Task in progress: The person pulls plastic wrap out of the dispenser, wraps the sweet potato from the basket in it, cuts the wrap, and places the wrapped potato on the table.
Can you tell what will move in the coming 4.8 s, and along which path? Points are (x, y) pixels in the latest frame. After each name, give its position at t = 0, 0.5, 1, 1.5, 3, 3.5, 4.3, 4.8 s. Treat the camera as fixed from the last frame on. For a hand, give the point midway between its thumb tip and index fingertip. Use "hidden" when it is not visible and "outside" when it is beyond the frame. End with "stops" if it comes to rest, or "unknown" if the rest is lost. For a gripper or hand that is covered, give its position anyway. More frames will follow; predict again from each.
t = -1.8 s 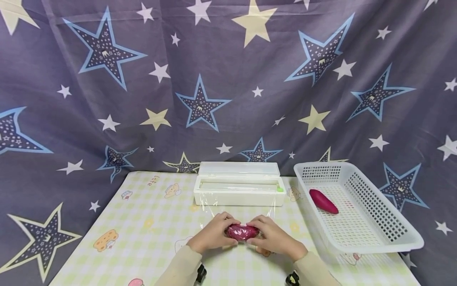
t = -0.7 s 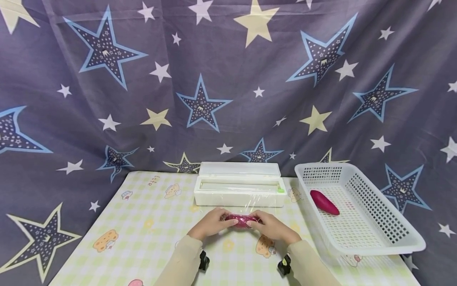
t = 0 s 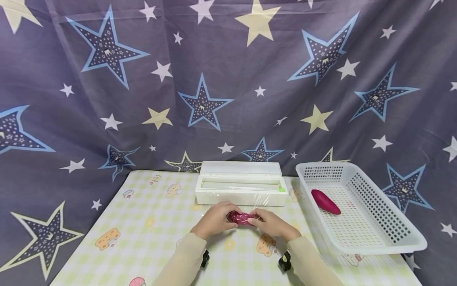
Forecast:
purple sweet potato in plastic wrap: (242, 218) (242, 215) (243, 212) (243, 210) stops
left hand: (234, 218) (234, 215) (236, 210) (236, 207) (221, 201) (198, 182) stops
right hand: (243, 218) (249, 212) (240, 213) (241, 211) (239, 206) (239, 206) (243, 205) (252, 193)

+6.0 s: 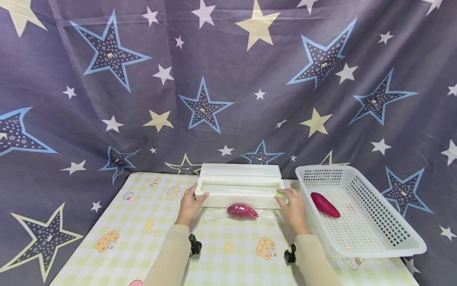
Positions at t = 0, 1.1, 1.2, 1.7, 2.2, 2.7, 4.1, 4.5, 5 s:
green slide cutter: (279, 191) (273, 191) (273, 191) (271, 192) (268, 192) (265, 192) stops
right hand: (270, 193) (268, 193) (268, 193) (267, 193) (265, 194) (264, 192) (258, 193) stops

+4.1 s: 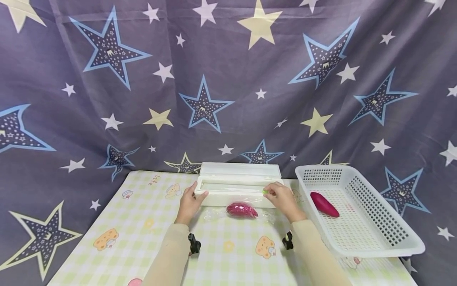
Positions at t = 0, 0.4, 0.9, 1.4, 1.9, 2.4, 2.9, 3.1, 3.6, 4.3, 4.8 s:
green slide cutter: (265, 191) (265, 191) (264, 192) (262, 191) (257, 191) (254, 191) (254, 190) (254, 190) (250, 190) (246, 190) (244, 190)
right hand: (258, 192) (258, 192) (257, 193) (256, 192) (254, 192) (253, 192) (249, 189) (248, 190) (244, 190) (240, 190) (238, 190)

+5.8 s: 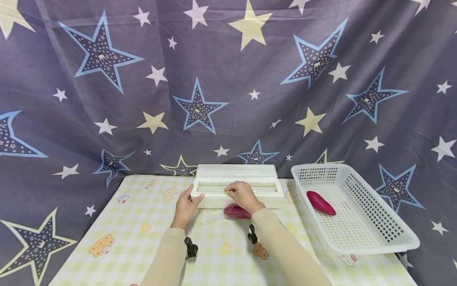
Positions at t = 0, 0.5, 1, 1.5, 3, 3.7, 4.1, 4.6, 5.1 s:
green slide cutter: (226, 191) (222, 191) (218, 191) (214, 192) (203, 191) (197, 191) stops
right hand: (220, 191) (216, 191) (213, 191) (209, 190) (199, 190) (192, 190) (190, 190) (194, 188) (207, 193)

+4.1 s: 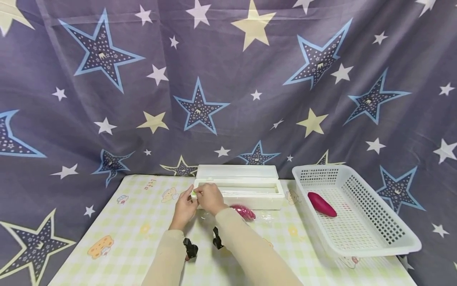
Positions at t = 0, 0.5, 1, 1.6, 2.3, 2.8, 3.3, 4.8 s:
purple sweet potato in plastic wrap: (243, 212) (243, 212) (243, 212) (243, 212) (242, 215) (241, 218) (245, 225) (245, 244)
left hand: (190, 191) (191, 189) (192, 189) (193, 189) (225, 210) (227, 215) (228, 220) (228, 235)
right hand: (191, 191) (194, 189) (208, 193) (226, 194) (236, 209) (237, 215) (239, 220) (239, 235)

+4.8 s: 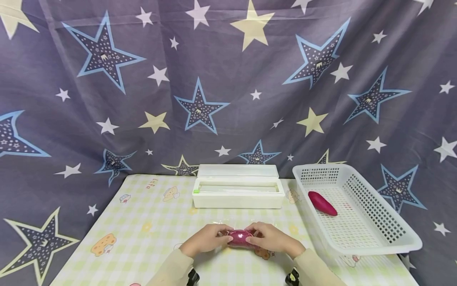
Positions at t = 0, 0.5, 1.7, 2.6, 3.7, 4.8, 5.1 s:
purple sweet potato in plastic wrap: (240, 238) (242, 236) (241, 232) (238, 224) (242, 223) (240, 231) (239, 230)
left hand: (228, 233) (228, 231) (233, 231) (231, 219) (230, 213) (231, 220) (231, 220)
right hand: (239, 233) (237, 235) (240, 229) (239, 222) (239, 214) (247, 233) (247, 240)

